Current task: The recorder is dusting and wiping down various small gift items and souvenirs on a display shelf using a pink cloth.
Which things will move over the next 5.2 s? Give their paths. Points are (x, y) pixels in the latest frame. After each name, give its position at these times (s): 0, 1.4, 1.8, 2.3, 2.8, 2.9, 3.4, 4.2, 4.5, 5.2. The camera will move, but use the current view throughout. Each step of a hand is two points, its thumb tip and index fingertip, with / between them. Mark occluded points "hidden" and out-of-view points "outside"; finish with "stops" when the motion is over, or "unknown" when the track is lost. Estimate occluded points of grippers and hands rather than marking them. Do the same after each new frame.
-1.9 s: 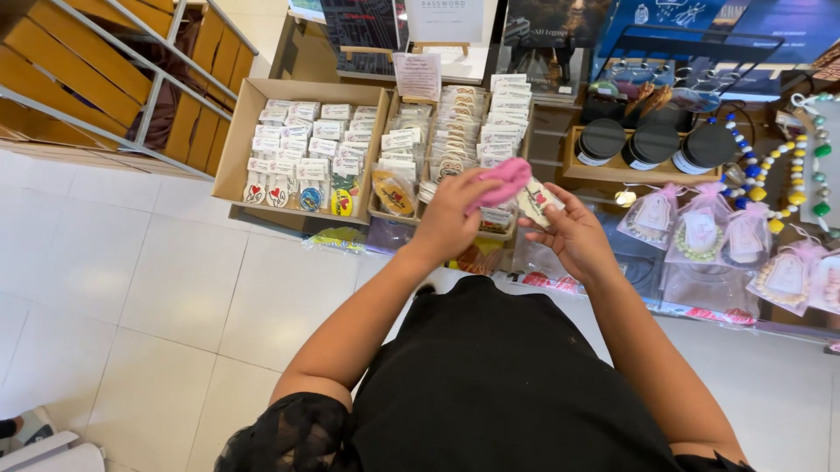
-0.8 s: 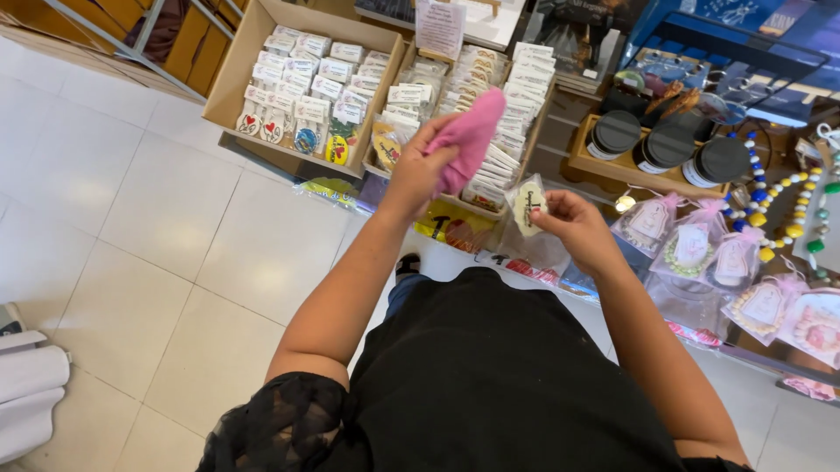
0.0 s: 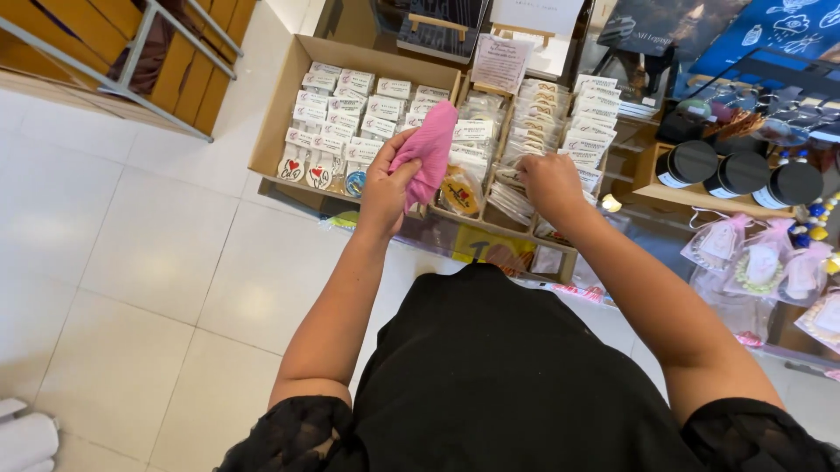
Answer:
pink cloth: (428, 151) (428, 139) (434, 145) (438, 148) (460, 177) (469, 185) (499, 219) (499, 227) (518, 213) (482, 192)
bagged white oval souvenir: hidden hidden hidden hidden hidden hidden (527, 200) (546, 203) (533, 210) (543, 213)
left hand: (418, 160)/(417, 133) (415, 149)/(422, 123) (422, 153)/(430, 129) (427, 156)/(435, 132) (446, 185)/(452, 156) (456, 194)/(464, 166) (489, 227)/(491, 197) (489, 235)/(489, 206) (514, 230)/(519, 204) (474, 201)/(479, 174)
right hand: (520, 176)/(523, 174) (529, 185)/(542, 137) (529, 182)/(542, 135) (512, 207)/(526, 205) (524, 206)/(526, 204) (525, 205)/(527, 202) (531, 213)/(535, 211) (569, 190)/(563, 187) (551, 211)/(538, 191) (557, 216)/(553, 198)

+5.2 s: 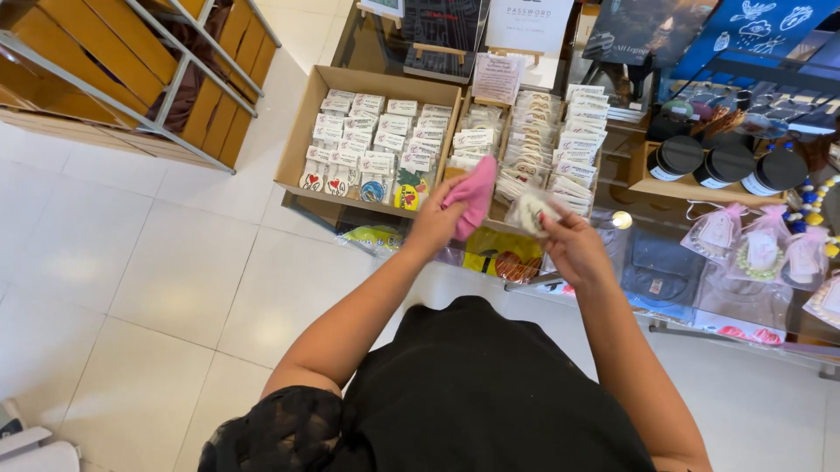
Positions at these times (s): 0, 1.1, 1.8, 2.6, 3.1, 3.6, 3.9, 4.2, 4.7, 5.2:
pink cloth: (474, 195) (414, 200) (411, 208) (423, 208) (424, 209) (418, 210) (436, 204) (496, 173) (517, 211) (522, 223)
bagged white oval souvenir: (535, 215) (528, 171) (528, 177) (523, 177) hidden hidden hidden hidden hidden hidden
bagged white oval souvenir: hidden hidden hidden hidden hidden (525, 175) (545, 166) (536, 186) (592, 221) (576, 219)
left hand: (466, 204)/(470, 179) (405, 206)/(407, 182) (403, 212)/(404, 188) (415, 214)/(417, 189) (414, 216)/(417, 192) (409, 216)/(411, 192) (427, 210)/(430, 184) (482, 199)/(497, 168) (500, 224)/(516, 203) (514, 228)/(518, 204)
right hand: (548, 216)/(544, 201) (539, 173)/(547, 165) (538, 185)/(544, 181) (521, 203)/(524, 194) (535, 189)/(532, 189) (537, 179)/(546, 177) (565, 171)/(561, 164) (542, 198)/(544, 179) (603, 231)/(598, 214) (586, 230)/(579, 213)

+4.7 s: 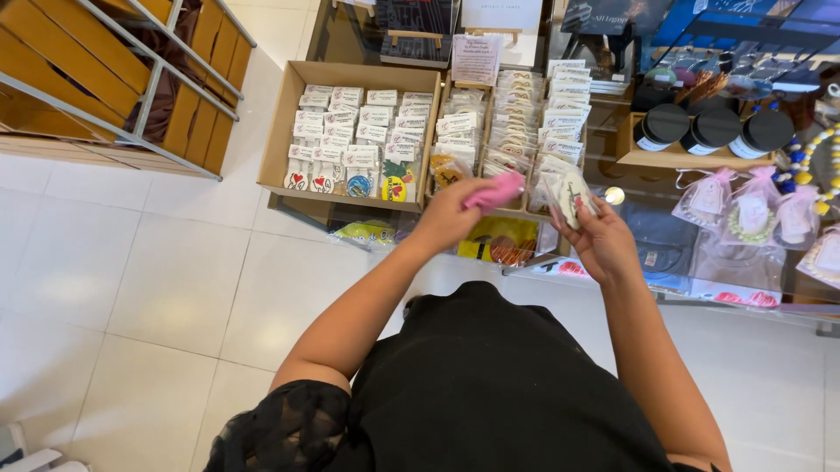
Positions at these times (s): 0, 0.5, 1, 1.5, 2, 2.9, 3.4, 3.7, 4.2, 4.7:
pink cloth: (496, 191) (503, 203) (441, 196) (430, 162) (417, 137) (431, 138) (431, 141) (431, 145) (434, 145) (429, 150)
bagged white oval souvenir: (572, 197) (556, 195) (518, 144) (503, 154) (500, 159) hidden hidden hidden hidden hidden
left hand: (481, 206)/(495, 184) (495, 209)/(498, 184) (435, 207)/(428, 181) (422, 172)/(420, 148) (406, 145)/(412, 121) (421, 145)/(427, 121) (420, 150)/(424, 126) (422, 153)/(426, 128) (424, 154)/(428, 129) (419, 158)/(423, 134)
right hand: (583, 205)/(578, 190) (567, 206)/(559, 189) (518, 151)/(524, 144) (507, 162)/(512, 154) (507, 171)/(515, 164) (512, 171)/(510, 167) (506, 166)/(497, 161) (512, 156)/(513, 155) (504, 170)/(506, 171) (513, 156)/(518, 158)

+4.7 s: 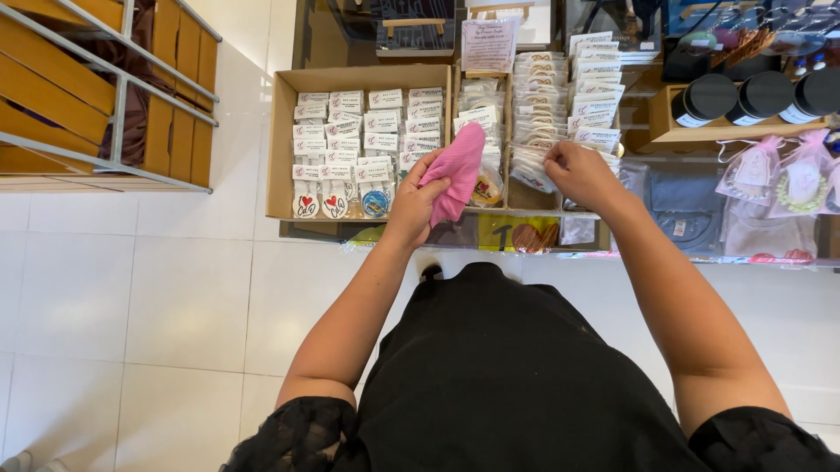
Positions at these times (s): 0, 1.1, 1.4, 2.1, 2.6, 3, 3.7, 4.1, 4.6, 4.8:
pink cloth: (457, 169) (535, 204) (528, 206) (568, 160) (538, 189) (506, 154) (505, 123) (539, 141) (530, 129) (524, 132)
bagged white oval souvenir: (532, 163) (532, 166) (567, 157) (601, 175) (586, 187) (556, 175) (538, 138) (553, 160) (546, 159) (546, 159)
left hand: (447, 180)/(448, 151) (532, 210)/(532, 193) (511, 205)/(538, 182) (546, 183)/(565, 156) (535, 198)/(540, 169) (522, 163)/(508, 135) (515, 134)/(509, 114) (539, 160)/(544, 142) (530, 146)/(532, 124) (525, 148)/(525, 121)
right hand: (548, 163)/(551, 163) (550, 163)/(553, 158) (589, 143)/(584, 135) (617, 175)/(609, 158) (591, 179)/(592, 168) (566, 168)/(566, 149) (544, 194)/(549, 172) (544, 202)/(545, 187) (545, 199)/(544, 171) (542, 200)/(539, 172)

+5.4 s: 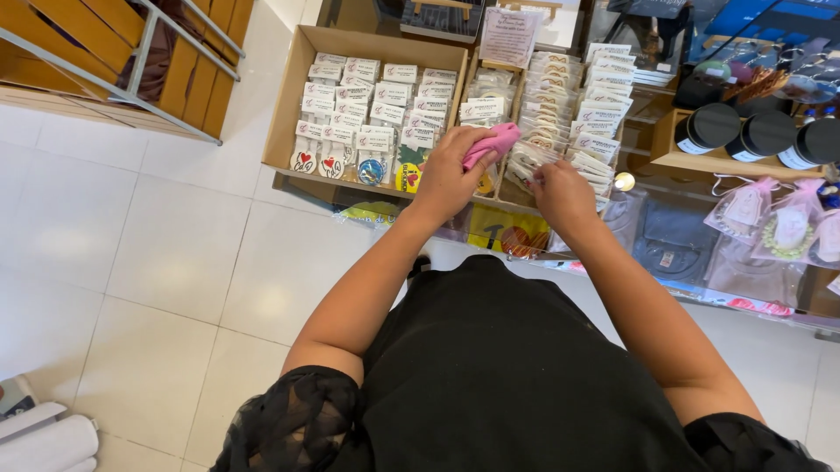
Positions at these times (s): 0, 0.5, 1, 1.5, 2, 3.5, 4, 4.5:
pink cloth: (491, 143) (490, 132) (508, 159) (501, 142) (473, 136) (500, 168) (534, 172) (561, 126)
bagged white oval souvenir: (529, 164) (537, 159) (572, 154) (560, 143) (545, 167) hidden hidden hidden
bagged white oval souvenir: hidden hidden hidden hidden hidden (535, 161) (553, 153) (567, 164)
left hand: (493, 155)/(489, 131) (491, 144)/(489, 118) (482, 170)/(506, 147) (488, 152)/(501, 125) (462, 149)/(472, 122) (489, 178)/(497, 154) (515, 195)/(532, 170) (524, 163)/(550, 130)
right hand: (533, 185)/(539, 179) (558, 163)/(558, 162) (586, 157)/(579, 153) (567, 150)/(570, 141) (543, 185)/(548, 176) (541, 167)/(548, 163) (565, 145)/(571, 147) (586, 154)/(584, 138)

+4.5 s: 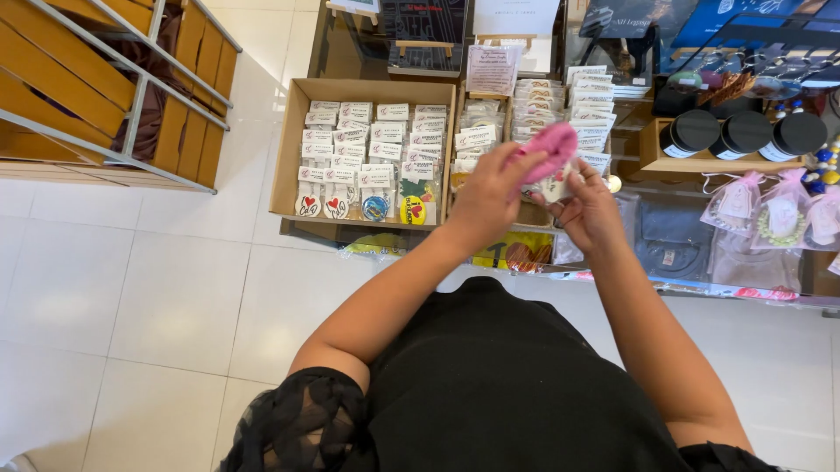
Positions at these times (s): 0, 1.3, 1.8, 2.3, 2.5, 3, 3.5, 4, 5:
pink cloth: (547, 151) (464, 139) (456, 133) (460, 138) (455, 142) (447, 146) (437, 153) (433, 156) (516, 199)
bagged white oval souvenir: (556, 182) (529, 186) (528, 181) (522, 178) (517, 176) (532, 175) hidden hidden hidden
bagged yellow oval souvenir: (471, 190) (471, 190) (471, 190) (471, 190) (471, 190) (471, 190) (469, 185) (467, 179) (516, 169)
left hand: (517, 188)/(538, 155) (456, 155)/(459, 125) (449, 150)/(452, 118) (451, 155)/(454, 123) (447, 158)/(450, 126) (441, 161)/(442, 129) (430, 169)/(431, 138) (426, 171)/(426, 140) (487, 220)/(511, 198)
right hand: (573, 172)/(569, 157) (537, 202)/(538, 194) (535, 190)/(540, 167) (522, 179)/(518, 172) (522, 178)/(515, 168) (522, 201)/(523, 182) (493, 195)/(500, 186) (498, 185)/(504, 182) (543, 181)/(531, 168)

